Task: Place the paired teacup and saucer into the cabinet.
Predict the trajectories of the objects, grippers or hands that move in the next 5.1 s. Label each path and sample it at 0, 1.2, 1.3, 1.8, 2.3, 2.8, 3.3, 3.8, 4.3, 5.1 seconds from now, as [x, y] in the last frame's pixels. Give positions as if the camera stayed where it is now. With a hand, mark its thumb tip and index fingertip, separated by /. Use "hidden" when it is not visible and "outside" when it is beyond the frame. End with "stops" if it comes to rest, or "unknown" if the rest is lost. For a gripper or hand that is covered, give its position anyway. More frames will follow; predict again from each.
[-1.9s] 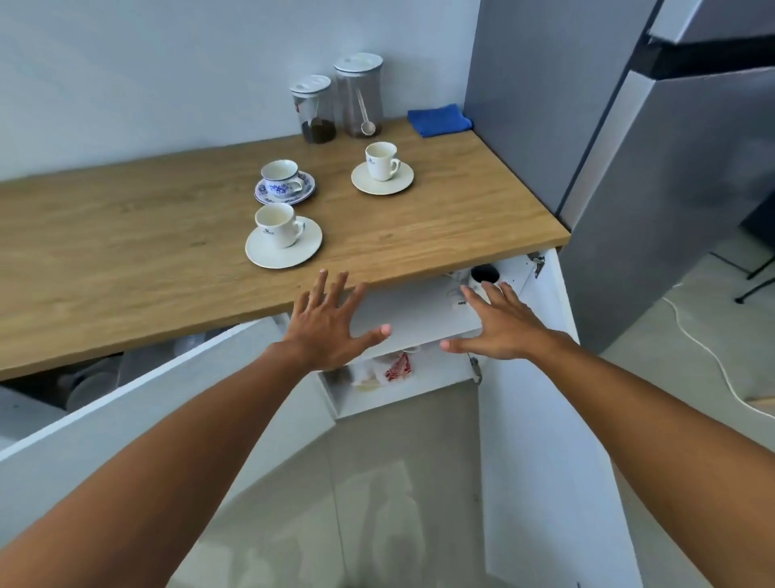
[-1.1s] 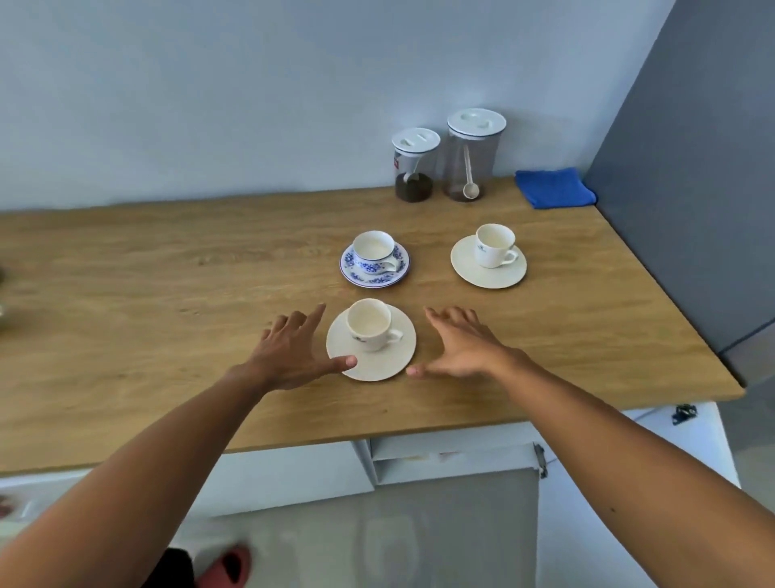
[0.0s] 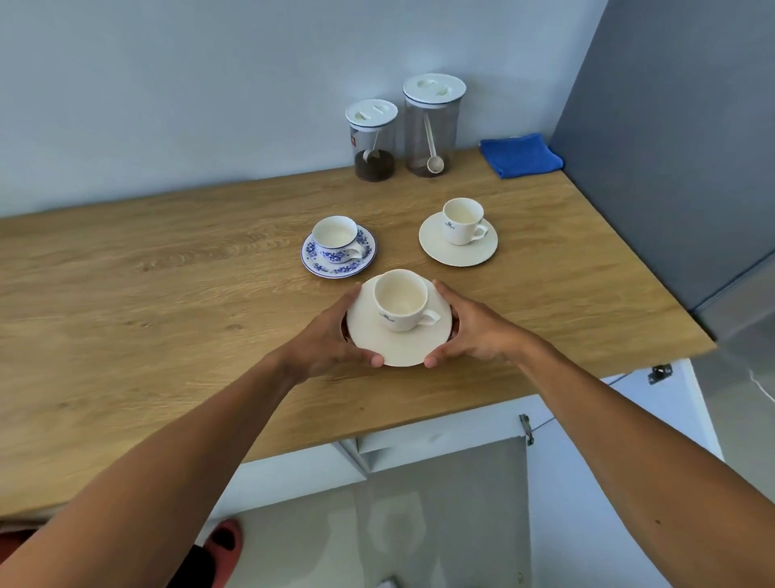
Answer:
cream teacup and saucer: [400, 313] [488, 572] [475, 550] [457, 429] [429, 368] [409, 332] [395, 315] [393, 307] [395, 309] hidden
left hand: [386, 367]/[370, 290] outside/[448, 520] outside/[441, 503] [447, 470]/[441, 414] [424, 404]/[416, 360] [410, 367]/[397, 331] [396, 344]/[377, 308] [393, 337]/[367, 298] [393, 330]/[367, 307] [429, 460]/[411, 415]
right hand: [421, 371]/[433, 284] outside/[514, 526] outside/[502, 508] [479, 476]/[473, 408] [447, 404]/[436, 363] [426, 357]/[420, 331] [410, 340]/[407, 318] [409, 331]/[410, 306] [414, 331]/[418, 312] [465, 453]/[478, 409]

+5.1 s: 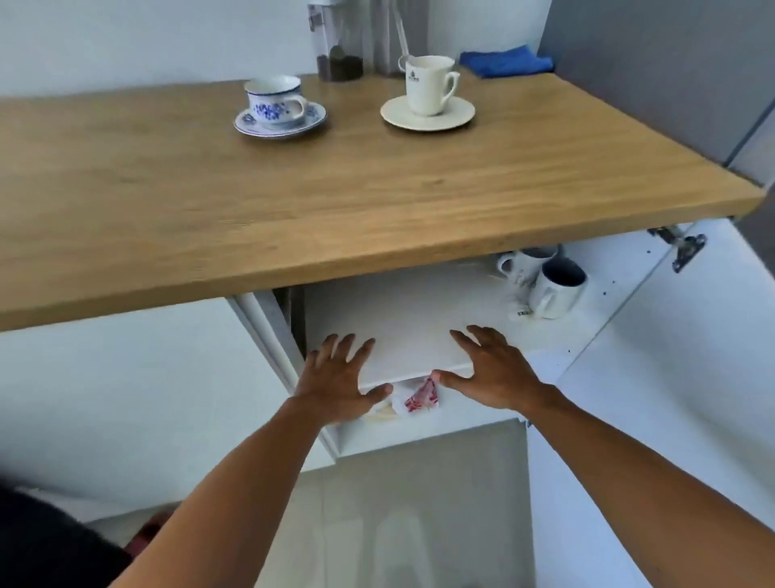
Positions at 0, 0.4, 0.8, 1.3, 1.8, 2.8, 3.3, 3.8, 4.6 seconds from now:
cream teacup and saucer: [427, 98] [427, 98] [427, 98] [427, 98] [428, 98] [446, 71] [497, 162] [513, 372] [454, 304]
left hand: [389, 384]/[370, 337] [419, 500]/[390, 392] [521, 364]/[457, 234] [413, 62]/[387, 34] [407, 102]/[384, 87] [420, 79]/[403, 62] [454, 194]/[425, 151] [462, 406]/[443, 314] [435, 319]/[430, 291]
right hand: [436, 373]/[455, 328] [524, 513]/[547, 401] [653, 414]/[635, 276] [488, 45]/[518, 39] [456, 100]/[464, 90] [474, 86]/[488, 63] [546, 190]/[552, 128] [562, 421]/[573, 326] [468, 320]/[483, 289]

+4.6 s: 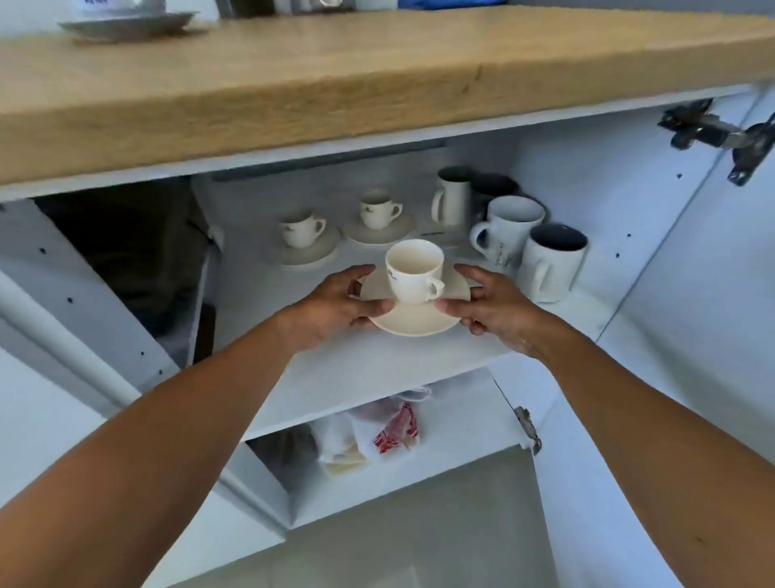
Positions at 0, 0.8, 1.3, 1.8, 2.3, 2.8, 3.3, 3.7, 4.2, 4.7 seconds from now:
cream teacup and saucer: [415, 286] [409, 265] [410, 267] [410, 256] stops
blue floral teacup and saucer: [126, 17] [126, 17] [126, 17] [126, 17] [126, 17] [126, 17] [126, 17] [126, 17] [134, 11] outside
left hand: [390, 310]/[383, 275] [396, 277]/[377, 254] [393, 281]/[369, 264] [398, 363]/[373, 306] [473, 454]/[372, 242] unknown
right hand: [438, 306]/[454, 266] [424, 281]/[444, 256] [437, 286]/[452, 258] [479, 352]/[503, 308] outside/[731, 306] unknown

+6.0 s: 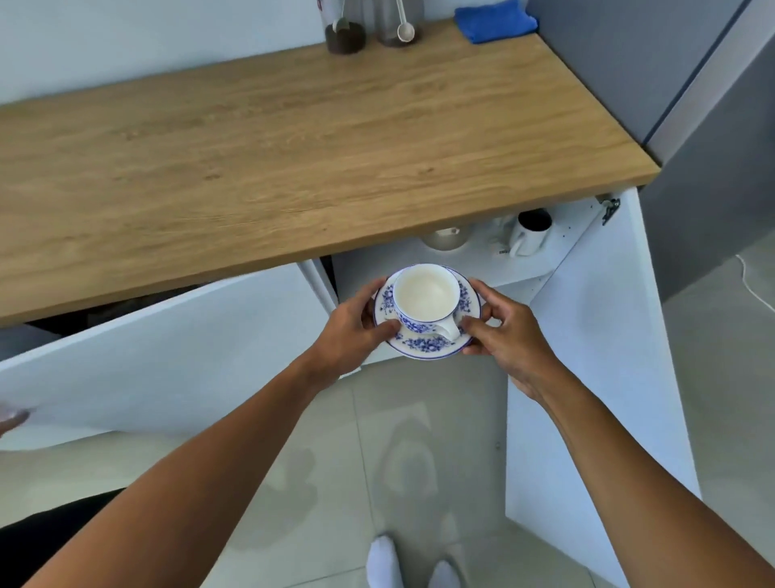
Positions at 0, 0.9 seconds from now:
blue floral teacup and saucer: [426, 308] [408, 261]
left hand: [400, 324]/[394, 282] [395, 275]/[390, 255]
right hand: [459, 317]/[459, 276] [426, 267]/[420, 248]

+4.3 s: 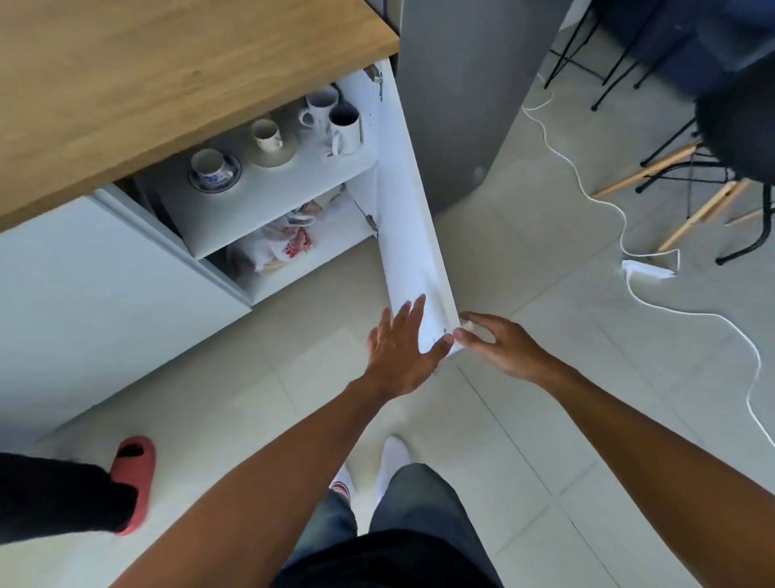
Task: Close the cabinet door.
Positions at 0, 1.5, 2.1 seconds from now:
white cabinet door: [412, 224] [286, 179] [284, 172]
left hand: [448, 333]/[422, 295] [136, 252]/[101, 219] [128, 224]/[90, 200]
right hand: [454, 330]/[458, 317] [134, 223]/[146, 237] [113, 197]/[124, 211]

